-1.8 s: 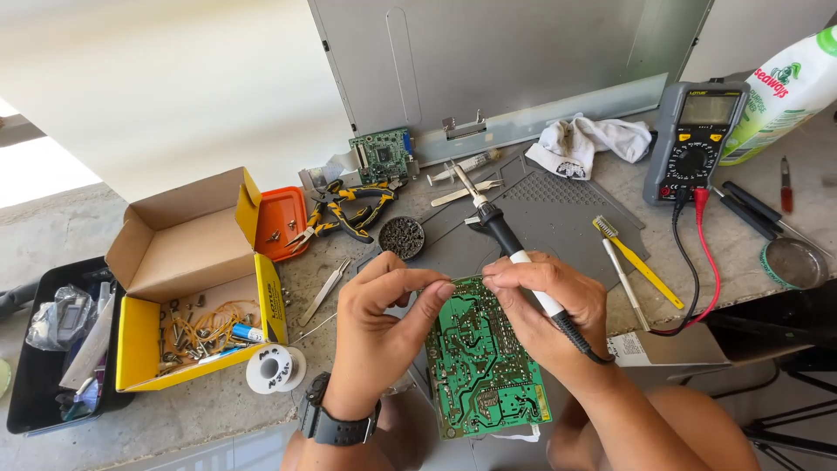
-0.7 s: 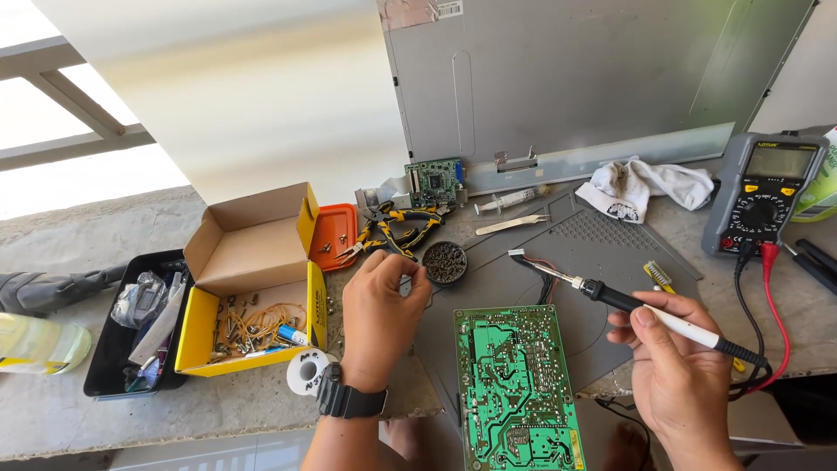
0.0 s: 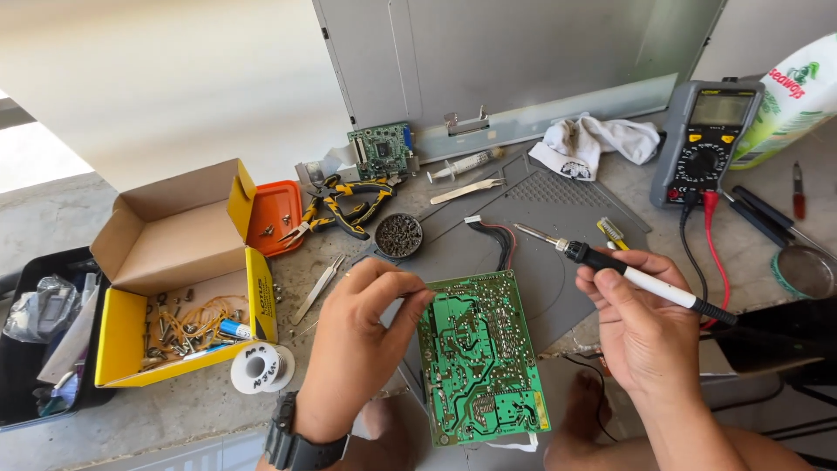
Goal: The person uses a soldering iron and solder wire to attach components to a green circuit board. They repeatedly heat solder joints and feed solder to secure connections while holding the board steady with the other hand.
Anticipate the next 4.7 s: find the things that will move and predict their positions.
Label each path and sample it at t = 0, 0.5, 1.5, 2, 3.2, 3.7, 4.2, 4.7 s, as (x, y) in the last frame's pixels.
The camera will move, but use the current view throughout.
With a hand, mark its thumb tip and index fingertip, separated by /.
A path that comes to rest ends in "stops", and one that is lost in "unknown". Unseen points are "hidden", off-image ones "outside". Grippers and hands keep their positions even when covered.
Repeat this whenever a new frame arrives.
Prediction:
white and black soldering iron: (617, 268) (627, 288) (628, 292) (626, 294) (625, 293) (621, 292) stops
strand of solder wire: (428, 290) (454, 292) (469, 293) (448, 290) (472, 295) stops
left hand: (427, 292)/(419, 292) (453, 294)/(443, 300) (471, 298)/(460, 301) (446, 293)/(439, 300) (472, 298)/(462, 301) stops
right hand: (602, 276)/(619, 259) (631, 277)/(632, 281) (633, 282)/(632, 287) (633, 282)/(634, 285) (633, 279)/(632, 284) (624, 278)/(623, 284) stops

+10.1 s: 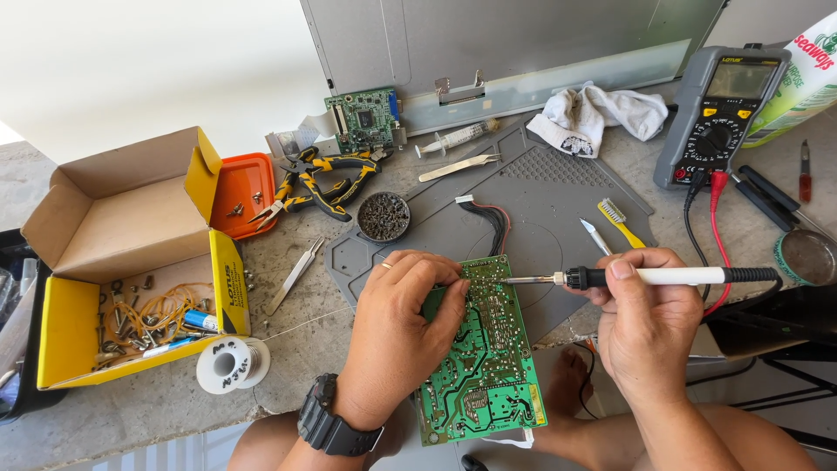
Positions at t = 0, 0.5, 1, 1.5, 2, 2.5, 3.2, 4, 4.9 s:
strand of solder wire: (466, 279) (466, 280) (464, 276) (462, 276) (460, 275) (460, 276) (459, 276) (358, 232) (365, 230)
left hand: (463, 283)/(454, 290) (464, 284)/(455, 289) (461, 280)/(455, 283) (460, 281)/(453, 286) (459, 281)/(451, 284) (458, 281)/(452, 284) (455, 285)/(449, 285) (356, 235)/(351, 245) (363, 234)/(357, 245)

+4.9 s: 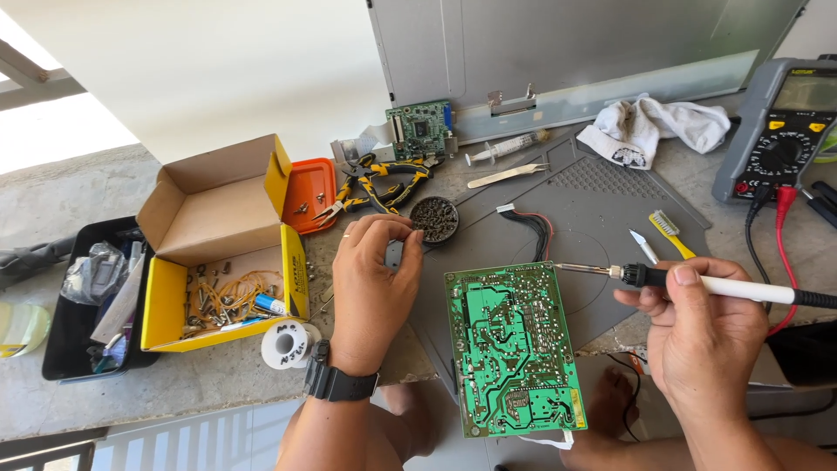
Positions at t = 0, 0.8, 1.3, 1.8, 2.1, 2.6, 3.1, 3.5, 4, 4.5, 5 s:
strand of solder wire: (417, 232) (413, 229) (469, 258) (515, 280) stops
left hand: (415, 235)/(409, 245) (411, 233)/(405, 242) (468, 260)/(464, 259) (511, 283)/(503, 287) stops
right hand: (683, 268)/(683, 271) (682, 269)/(683, 272) (685, 273)/(682, 275) (689, 277)/(685, 281) (677, 279)/(673, 279) stops

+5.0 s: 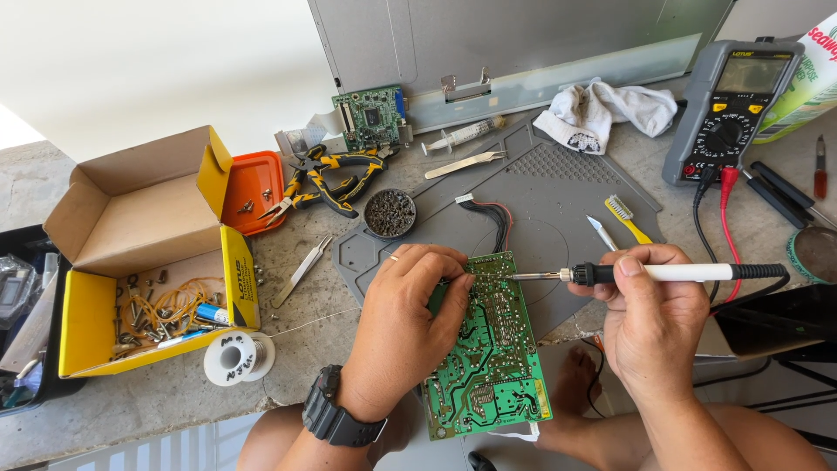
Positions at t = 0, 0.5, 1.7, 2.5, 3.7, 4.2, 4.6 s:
strand of solder wire: (471, 275) (470, 275) (469, 275) (467, 275) (453, 269) stops
left hand: (468, 278)/(458, 284) (467, 278)/(458, 285) (466, 277)/(457, 283) (463, 278)/(454, 284) (450, 276)/(441, 280) stops
right hand: (629, 261)/(624, 262) (628, 260)/(623, 261) (627, 262)/(624, 263) (627, 259)/(621, 263) (613, 261)/(615, 272) stops

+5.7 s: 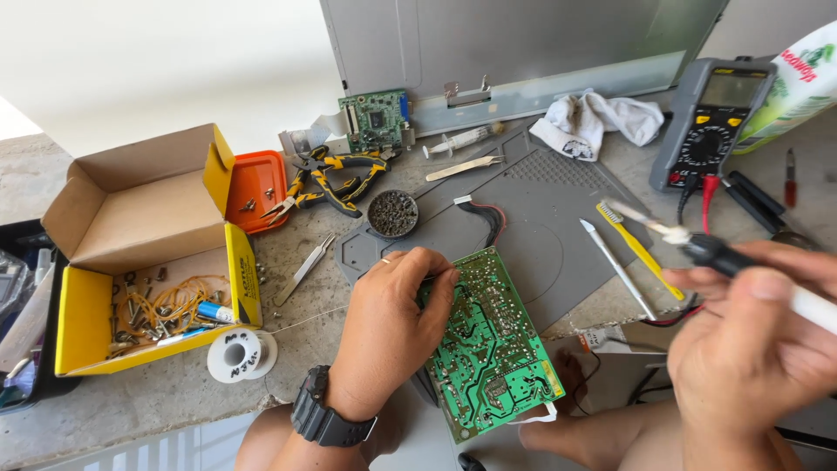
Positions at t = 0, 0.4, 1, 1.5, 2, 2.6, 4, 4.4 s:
white and black soldering iron: (752, 272) (702, 266) (494, 194) (452, 196) (630, 239) (630, 250) (622, 251) (620, 252)
strand of solder wire: (452, 270) (454, 267) (364, 241) (347, 234) (364, 231) (379, 229) (366, 226) (368, 225)
left hand: (451, 277)/(443, 281) (452, 275)/(442, 280) (365, 245)/(358, 256) (342, 233)/(345, 246) (365, 238)/(358, 251) (377, 230)/(371, 243) (366, 231)/(360, 247) (366, 232)/(360, 248)
right hand: (769, 267)/(760, 258) (681, 256)/(702, 247) (475, 199)/(482, 191) (435, 203)/(445, 193) (629, 236)/(630, 230) (636, 244)/(631, 241) (629, 245)/(624, 243) (630, 245)/(624, 244)

